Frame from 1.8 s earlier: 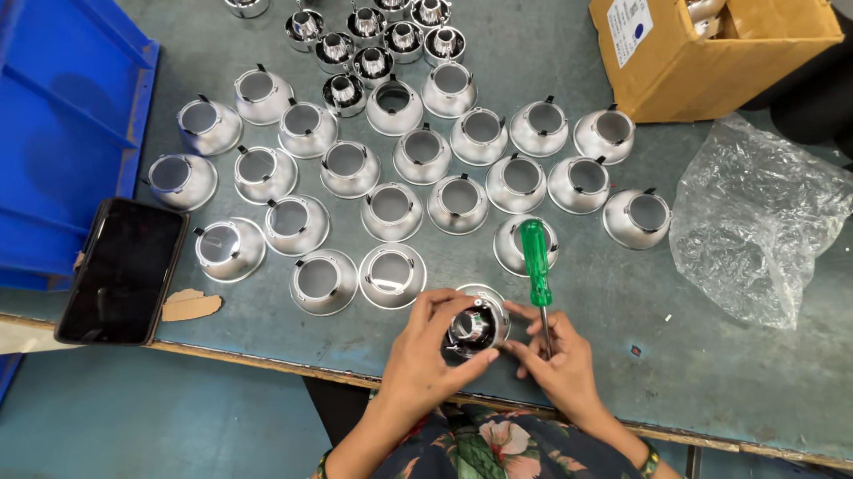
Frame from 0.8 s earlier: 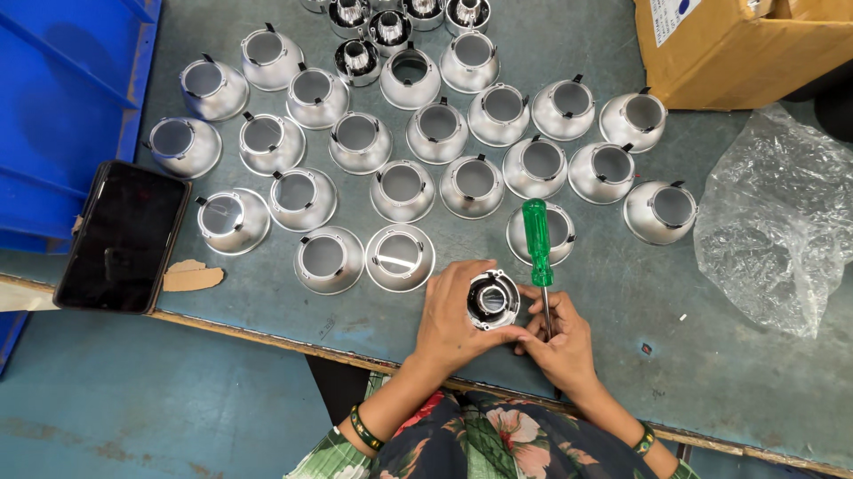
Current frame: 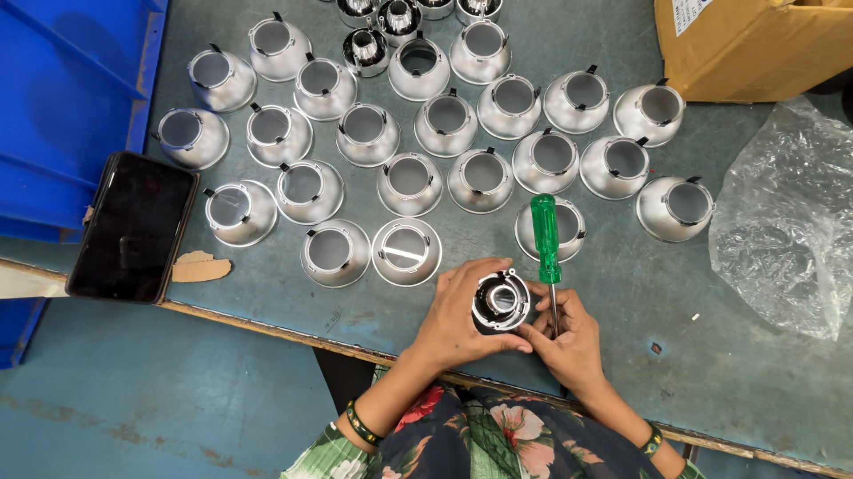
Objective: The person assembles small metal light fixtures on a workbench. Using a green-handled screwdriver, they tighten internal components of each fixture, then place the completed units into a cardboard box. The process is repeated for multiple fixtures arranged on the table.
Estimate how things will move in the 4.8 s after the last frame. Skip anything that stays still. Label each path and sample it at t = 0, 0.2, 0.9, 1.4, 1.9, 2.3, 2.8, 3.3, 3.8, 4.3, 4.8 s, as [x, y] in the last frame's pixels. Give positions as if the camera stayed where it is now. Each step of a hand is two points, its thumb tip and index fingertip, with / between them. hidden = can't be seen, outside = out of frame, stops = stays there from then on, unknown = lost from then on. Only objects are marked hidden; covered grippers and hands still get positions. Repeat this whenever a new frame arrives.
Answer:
green-handled screwdriver: [549, 270] [546, 271] [540, 277] [538, 287] [551, 276] [595, 339] [567, 334] [541, 286] [527, 236] [612, 335] [569, 341]
left hand: [527, 352]/[503, 261] [522, 356]/[502, 253] [508, 342]/[511, 280] [504, 352]/[513, 289] [510, 339]/[512, 274] [538, 334]/[500, 270] [534, 330]/[499, 267] [522, 357]/[481, 267] [519, 336]/[482, 268] [537, 336]/[507, 261] [533, 329]/[502, 259]
right hand: [521, 325]/[543, 308] [518, 326]/[542, 309] [515, 334]/[536, 315] [514, 341]/[535, 323] [541, 329]/[541, 312] [614, 392]/[618, 361] [597, 384]/[598, 355] [541, 332]/[530, 307] [546, 286]/[529, 256] [632, 398]/[633, 356] [603, 394]/[603, 371]

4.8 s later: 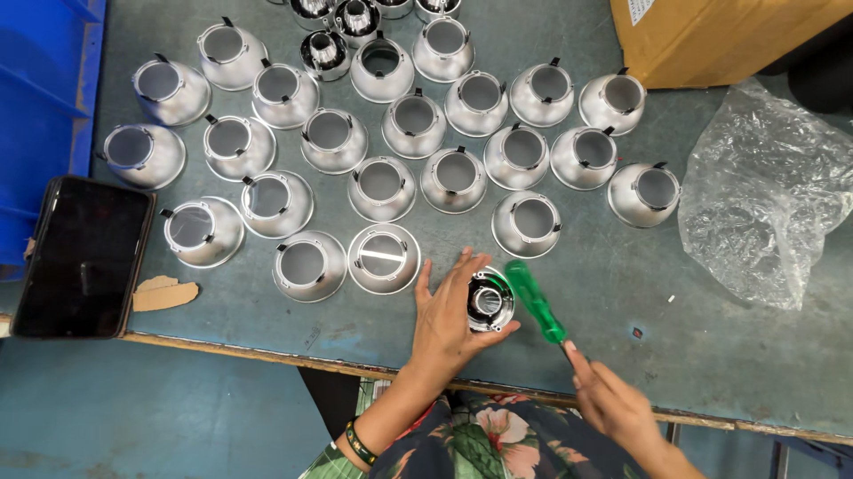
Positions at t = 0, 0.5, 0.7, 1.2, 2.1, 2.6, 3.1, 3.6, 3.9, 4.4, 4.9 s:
green-handled screwdriver: [553, 331] [537, 313] [568, 291] [518, 213] [599, 326] [561, 318] [574, 273] [594, 260] [633, 261] [622, 254] [634, 248]
chrome lamp holder: [488, 301] [489, 294] [488, 290] [488, 283] [497, 298] [496, 296] [492, 290] [478, 257] [651, 48] outside outside
silver reflector cone: [488, 303] [489, 297] [488, 292] [488, 290] [497, 299] [496, 298] [491, 295] [504, 296] [696, 78] [710, 13] outside
left hand: [517, 324]/[481, 257] [515, 321]/[477, 253] [516, 318]/[476, 249] [501, 350]/[448, 274] [534, 324]/[483, 252] [532, 339]/[477, 248] [512, 329]/[477, 245] [501, 289]/[474, 213] [701, 79]/outside outside [337, 48]/outside
right hand: [590, 380]/[587, 359] [570, 365]/[571, 337] [565, 351]/[562, 313] [520, 270]/[506, 245] [592, 378]/[594, 341] [588, 377]/[584, 338] [576, 332]/[570, 297] [586, 313]/[584, 279] [609, 303]/[610, 272] [584, 285]/[605, 245] [590, 276]/[618, 235]

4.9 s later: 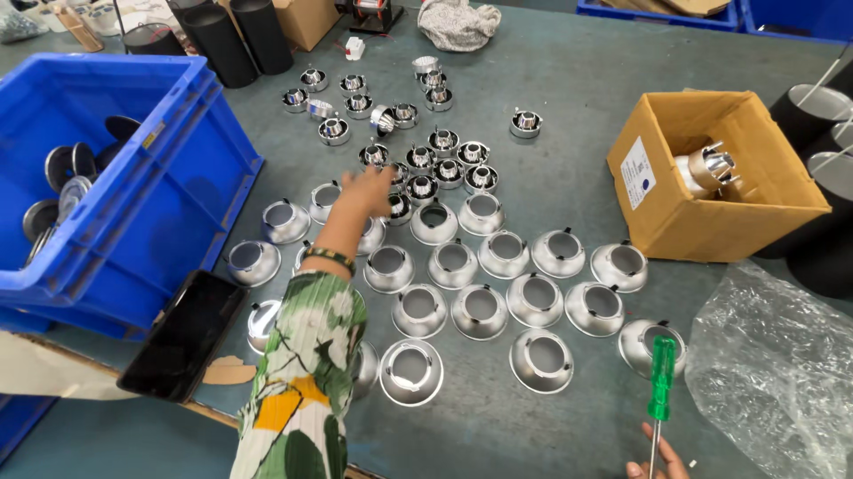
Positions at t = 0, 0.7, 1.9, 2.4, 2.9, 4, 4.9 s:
green-handled screwdriver: [658, 410] [669, 423] [529, 379] [524, 406] [525, 406] [526, 425] [579, 472]
chrome lamp holder: [397, 208] [396, 256] [400, 429] [480, 434] [485, 435] [493, 451] [502, 434]
silver reflector cone: [411, 371] [411, 371] [457, 427] [468, 429] [472, 418] [479, 410] [467, 408]
left hand: [403, 208]/[407, 160] [417, 279]/[404, 216] [416, 460]/[388, 382] [499, 471]/[476, 394] [507, 474]/[484, 397] [514, 478]/[501, 415] [534, 464]/[490, 388]
right hand: [614, 434]/[642, 393] [621, 465]/[629, 457] [517, 432]/[513, 418] [513, 478]/[523, 425] [517, 478]/[522, 430] outside/[525, 443] outside

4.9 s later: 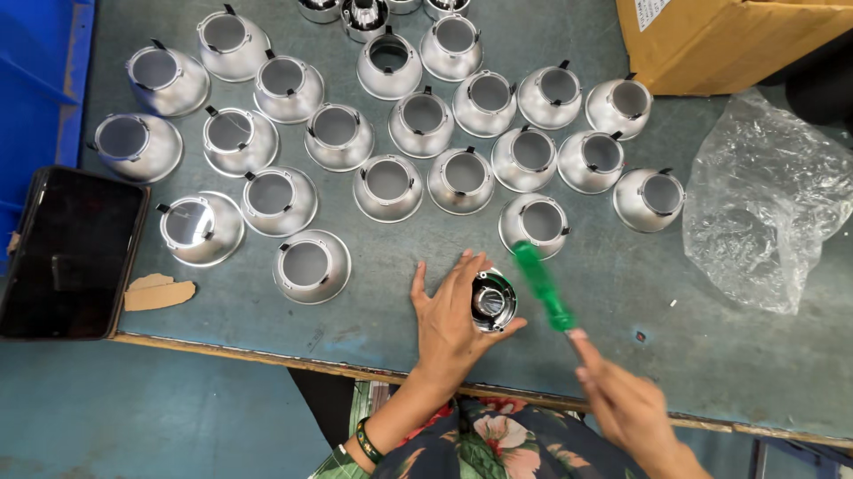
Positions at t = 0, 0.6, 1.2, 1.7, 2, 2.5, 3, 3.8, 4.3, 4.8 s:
green-handled screwdriver: [560, 318] [539, 322] [541, 318] [557, 310] [561, 327] [568, 366] [557, 355] [486, 230] [505, 238] [554, 317]
chrome lamp holder: [492, 301] [488, 301] [487, 300] [487, 297] [473, 300] [469, 297] [467, 296] [468, 287] [461, 299] [476, 294]
silver reflector cone: [492, 303] [488, 302] [487, 302] [487, 300] [470, 306] [466, 302] [463, 302] [468, 295] [461, 304] [476, 296]
left hand: [524, 321]/[477, 258] [521, 320]/[474, 255] [517, 320]/[473, 257] [515, 332]/[474, 257] [483, 340]/[466, 258] [478, 340]/[471, 260] [479, 338]/[471, 260] [479, 342]/[431, 275] [479, 347]/[444, 259] [511, 317]/[468, 256]
right hand: [585, 377]/[589, 355] [570, 373]/[571, 352] [559, 368]/[562, 334] [565, 364]/[567, 332] [572, 377]/[575, 343] [596, 407]/[593, 380] [580, 395]/[577, 354] [502, 281]/[479, 262] [536, 291]/[511, 265] [581, 369]/[578, 334]

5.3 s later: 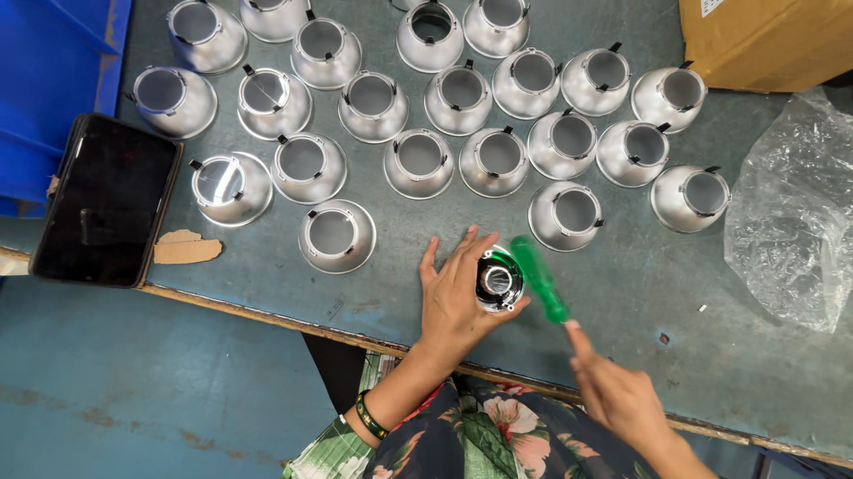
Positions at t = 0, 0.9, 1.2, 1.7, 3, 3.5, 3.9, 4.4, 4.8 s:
green-handled screwdriver: [556, 310] [550, 288] [543, 289] [569, 285] [546, 290] [547, 288] [559, 302] [549, 341] [561, 320]
chrome lamp holder: [497, 279] [496, 276] [496, 276] [495, 277] [496, 277] [496, 277] [487, 278] [469, 274] [468, 274]
silver reflector cone: [497, 282] [496, 279] [496, 279] [495, 280] [496, 280] [496, 280] [484, 279] [467, 277] [466, 278]
left hand: [526, 300]/[490, 237] [525, 300]/[489, 235] [525, 300]/[489, 233] [527, 301]/[477, 223] [523, 298]/[479, 225] [522, 298]/[478, 225] [504, 312]/[489, 236] [477, 319]/[475, 235] [479, 318]/[476, 235]
right hand: [589, 364]/[588, 330] [564, 346]/[569, 304] [563, 348]/[565, 305] [581, 343]/[585, 301] [571, 346]/[573, 309] [562, 345]/[565, 305] [577, 356]/[580, 317] [585, 386]/[579, 353] [578, 363]/[579, 333]

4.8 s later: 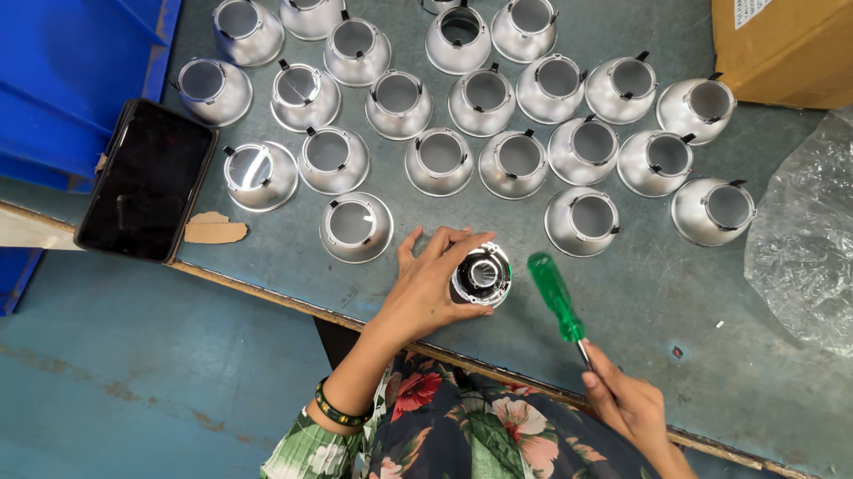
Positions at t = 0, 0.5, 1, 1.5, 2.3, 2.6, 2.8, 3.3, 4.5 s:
green-handled screwdriver: [572, 329] [572, 301] [570, 304] [556, 291] [509, 199] [553, 212] [576, 285] [580, 355] [630, 305]
chrome lamp holder: [481, 274] [483, 273] [482, 275] [488, 281] [486, 270] [494, 277] [503, 283] [502, 285] [500, 277]
silver reflector cone: [478, 278] [481, 278] [479, 279] [488, 285] [477, 276] [489, 284] [500, 287] [498, 290] [496, 282]
left hand: [489, 318]/[491, 236] [490, 317]/[492, 235] [490, 319]/[492, 236] [501, 321]/[491, 245] [492, 320]/[455, 255] [498, 329]/[476, 239] [511, 328]/[512, 241] [510, 328]/[509, 248] [508, 318]/[503, 239]
right hand: [587, 373]/[590, 342] [578, 354]/[579, 319] [574, 355]/[577, 321] [553, 349]/[542, 321] [518, 246]/[500, 226] [566, 272]/[547, 246] [595, 333]/[594, 297] [611, 408]/[612, 375] [619, 352]/[627, 318]

